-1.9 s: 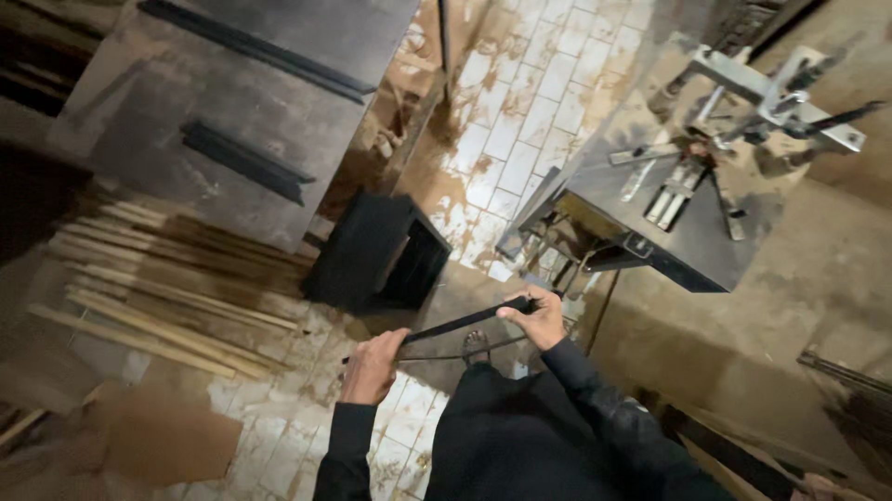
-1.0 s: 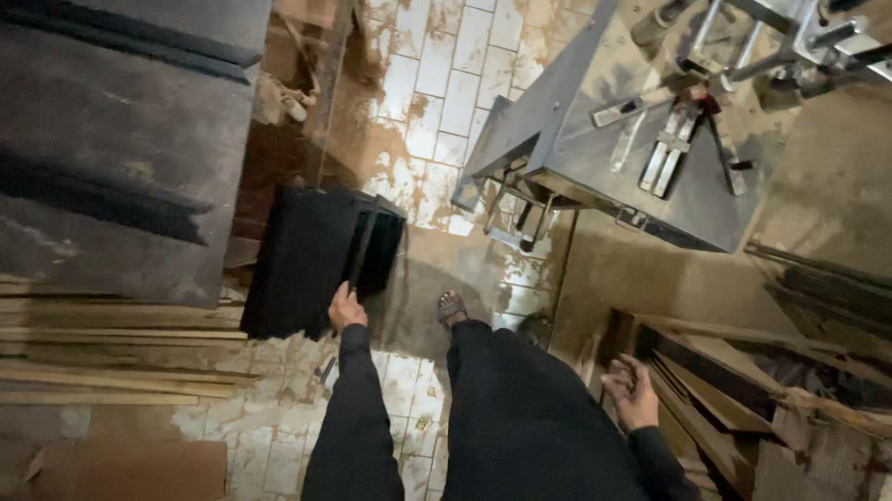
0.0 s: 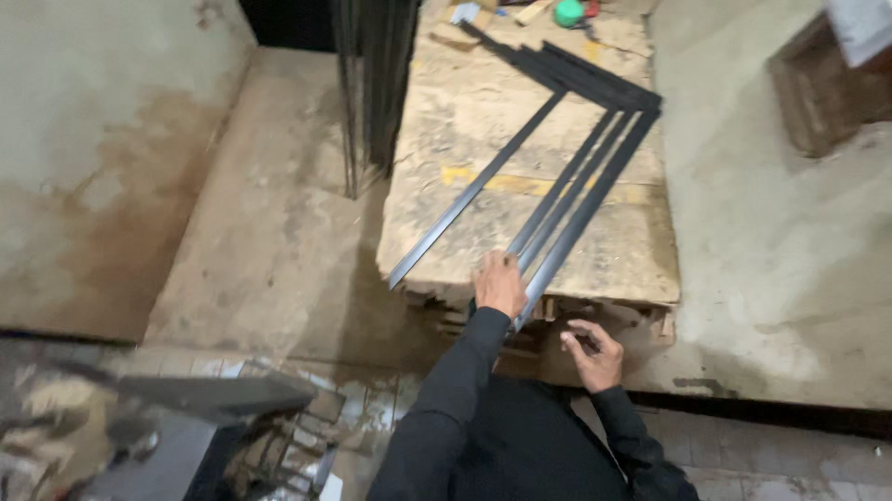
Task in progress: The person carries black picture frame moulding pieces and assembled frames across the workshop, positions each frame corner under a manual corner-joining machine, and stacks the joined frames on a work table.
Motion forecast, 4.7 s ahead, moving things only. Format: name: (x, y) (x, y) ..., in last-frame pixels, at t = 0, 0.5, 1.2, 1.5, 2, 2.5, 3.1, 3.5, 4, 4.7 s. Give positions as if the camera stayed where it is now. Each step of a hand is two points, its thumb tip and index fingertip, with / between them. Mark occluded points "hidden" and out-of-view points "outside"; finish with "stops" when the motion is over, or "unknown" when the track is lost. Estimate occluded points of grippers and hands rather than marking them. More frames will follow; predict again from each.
black picture frame moulding assembly: (578, 184) (579, 174) (587, 161) (578, 139) (169, 161) outside outside outside (279, 480) outside
black L-shaped frame half: (564, 174) (566, 170) (569, 158) (568, 117) (242, 150) outside outside outside outside hidden
left hand: (524, 281)/(512, 254) (497, 279)/(489, 253) (486, 251)/(483, 247) (463, 312)/(449, 289) (277, 369)/(245, 344) outside outside outside outside outside
right hand: (566, 334)/(571, 323) (571, 308)/(577, 297) (545, 260)/(550, 245) (514, 196)/(518, 189) (309, 302)/(302, 294) (262, 460)/(245, 462) (154, 475)/(142, 455) (250, 427)/(253, 410) (199, 398)/(204, 382) (193, 398)/(195, 388)

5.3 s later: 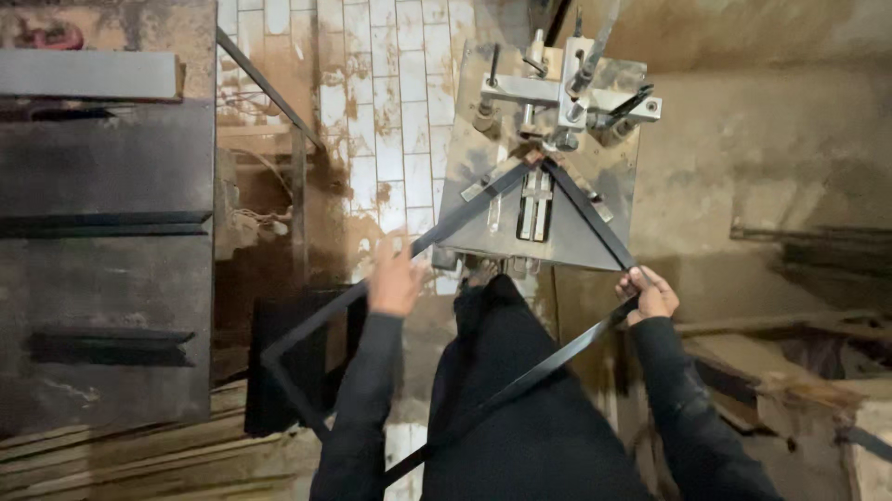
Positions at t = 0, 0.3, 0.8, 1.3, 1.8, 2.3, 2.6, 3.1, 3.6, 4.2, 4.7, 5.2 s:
black picture frame moulding assembly: (453, 313) (468, 346) (459, 352) (365, 348) (463, 380) (469, 352) (468, 351) (472, 356) (446, 420) (414, 464) (375, 400) (350, 373)
left hand: (421, 266)/(405, 233) (363, 467)/(316, 453) outside (276, 491)/(213, 480) (443, 291)/(445, 260) (462, 262)/(463, 232) (459, 266)/(462, 237) (455, 274)/(454, 245) (354, 425)/(334, 392) outside/(362, 490) (368, 422)/(359, 409) (355, 396)/(336, 381)
right hand: (633, 261)/(638, 256) (654, 277)/(655, 277) (484, 303)/(519, 252) (492, 348)/(495, 340) (652, 345)/(656, 333) (661, 284)/(665, 281) (655, 288)/(657, 285) (655, 289)/(657, 284) (650, 329)/(636, 336) (436, 424)/(434, 406) (596, 411)/(603, 373) (666, 443)/(692, 429)

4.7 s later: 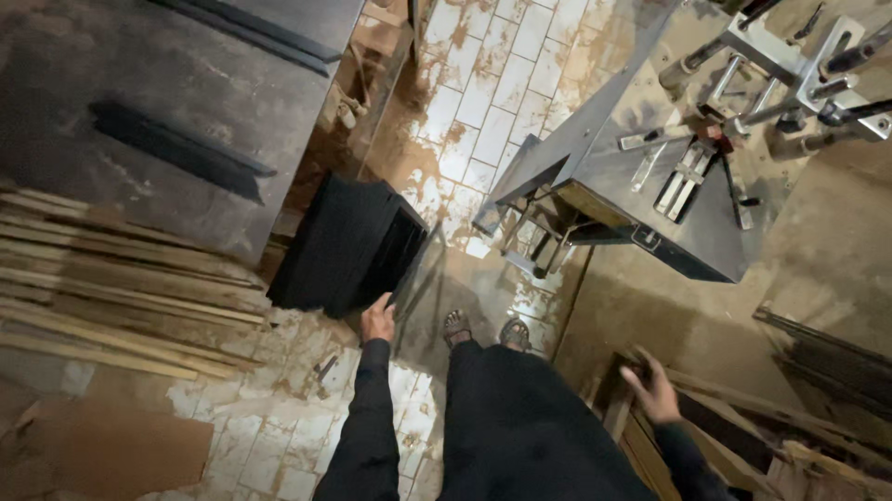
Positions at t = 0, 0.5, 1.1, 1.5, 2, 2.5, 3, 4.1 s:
black picture frame moulding assembly: (411, 276) (397, 239) hidden hidden hidden hidden hidden hidden
small silver strip of V-nails: hidden hidden hidden hidden (604, 193) (640, 182) (651, 196) (664, 171)
left hand: (396, 292)/(393, 277) (393, 263)/(383, 241) (698, 128)/(699, 98) (690, 101)/(678, 103) (604, 188)/(595, 183) (631, 188)/(623, 182) (643, 204)/(633, 198) (669, 181)/(652, 171)
right hand: (618, 363)/(634, 336) (662, 419)/(687, 418) (608, 290)/(648, 250) (615, 242)/(655, 180) (599, 246)/(646, 187) (606, 247)/(645, 189) (615, 243)/(640, 199) (603, 245)/(626, 213)

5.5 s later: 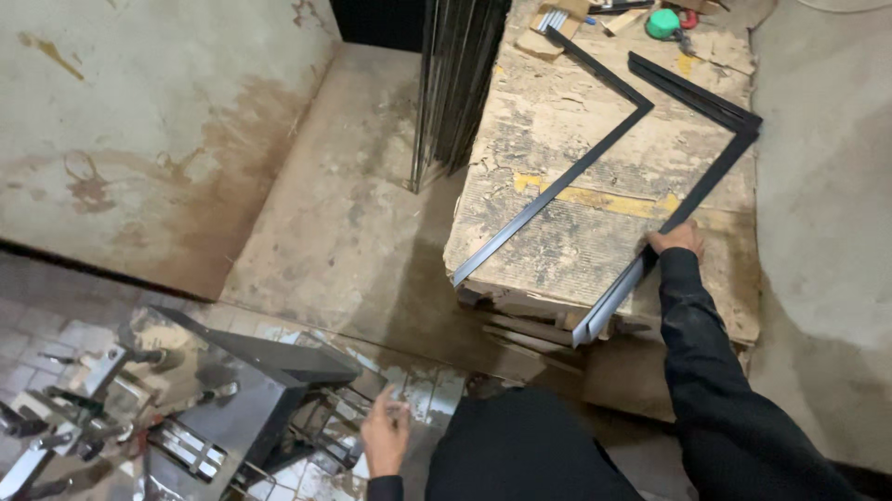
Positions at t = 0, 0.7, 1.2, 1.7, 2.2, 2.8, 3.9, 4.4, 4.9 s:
black picture frame moulding assembly: (708, 181) (672, 181) (247, 409) (307, 469) (107, 372) (304, 459) (362, 439) outside outside
left hand: (405, 406)/(391, 387) (406, 416)/(388, 393) (281, 470)/(273, 456) outside outside outside outside outside outside
right hand: (640, 229)/(675, 220) (635, 195)/(668, 173) (416, 382)/(384, 368) (341, 423)/(312, 416) (250, 400)/(245, 389) (266, 398)/(277, 379) (303, 360)/(307, 349) (308, 362)/(308, 354) (303, 358)/(298, 350)

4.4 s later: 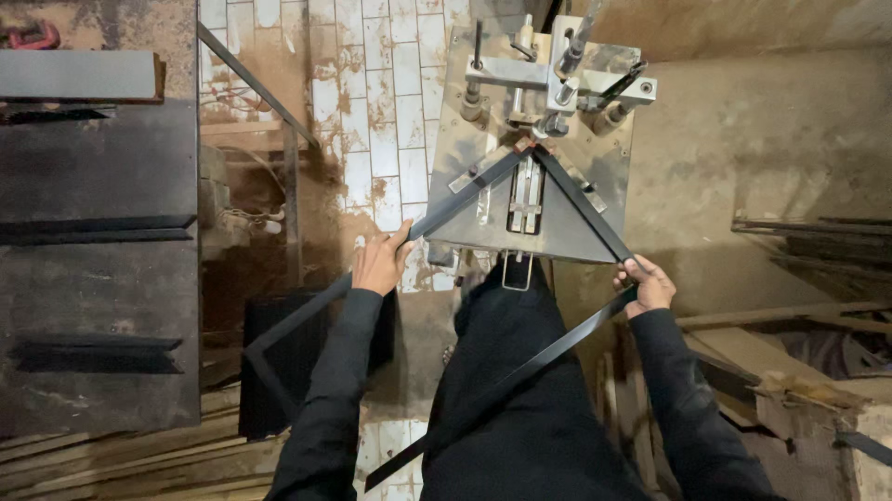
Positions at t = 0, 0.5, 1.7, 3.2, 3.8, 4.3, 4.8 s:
black picture frame moulding assembly: (446, 306) (452, 310) (264, 397) (451, 318) (456, 319) (437, 401) (395, 431)
left hand: (410, 245)/(409, 220) (372, 306)/(326, 281) outside (435, 231)/(435, 201) (411, 246)/(410, 215) (327, 448)/(269, 430) (368, 459)/(363, 436)
right hand: (626, 253)/(631, 245) (630, 246)/(634, 235) (422, 254)/(445, 237) (630, 252)/(632, 246) (631, 238)/(632, 236) (616, 280)/(595, 288) (433, 362)/(419, 347)

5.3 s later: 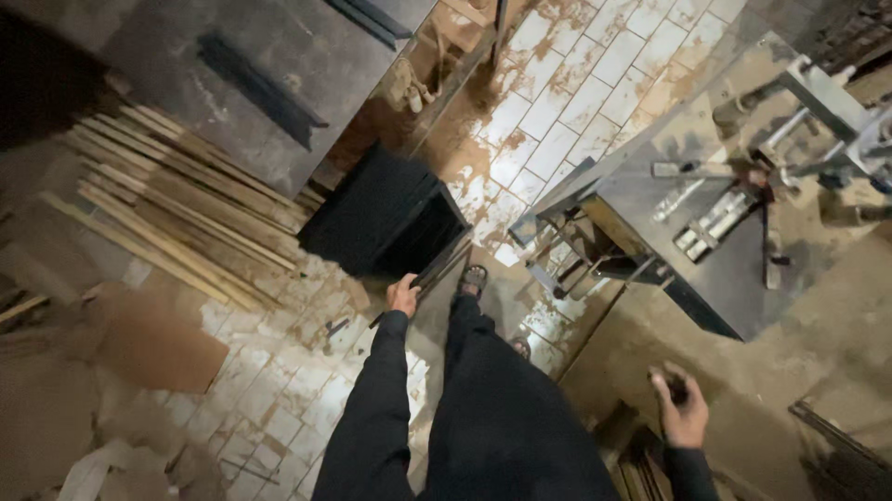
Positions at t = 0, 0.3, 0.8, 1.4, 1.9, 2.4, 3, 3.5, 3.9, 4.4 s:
black picture frame moulding assembly: (435, 271) (424, 237) (380, 210) (380, 210) (380, 210) hidden hidden hidden hidden hidden
short black moulding strip: hidden hidden (246, 94) (252, 105) (248, 97) (267, 111) (635, 197) (668, 189) (660, 191) (653, 195)
long black moulding strip: hidden hidden outside outside outside (498, 109) (705, 375) (766, 386) (761, 396) (760, 396)
left hand: (429, 271)/(428, 258) (416, 250)/(418, 233) (296, 123)/(253, 124) (306, 130)/(263, 129) (308, 140)/(280, 142) (320, 180)/(317, 173) (568, 201)/(588, 182) (601, 196)/(620, 177) (589, 202)/(607, 186) (593, 203)/(608, 183)
right hand: (655, 372)/(664, 359) (628, 371)/(637, 367) (468, 165)/(477, 158) (373, 34)/(377, 15) (423, 36)/(442, 45) (537, 201)/(555, 196) (687, 369)/(715, 351) (739, 334)/(765, 321) (734, 340)/(758, 328) (738, 336)/(765, 325)

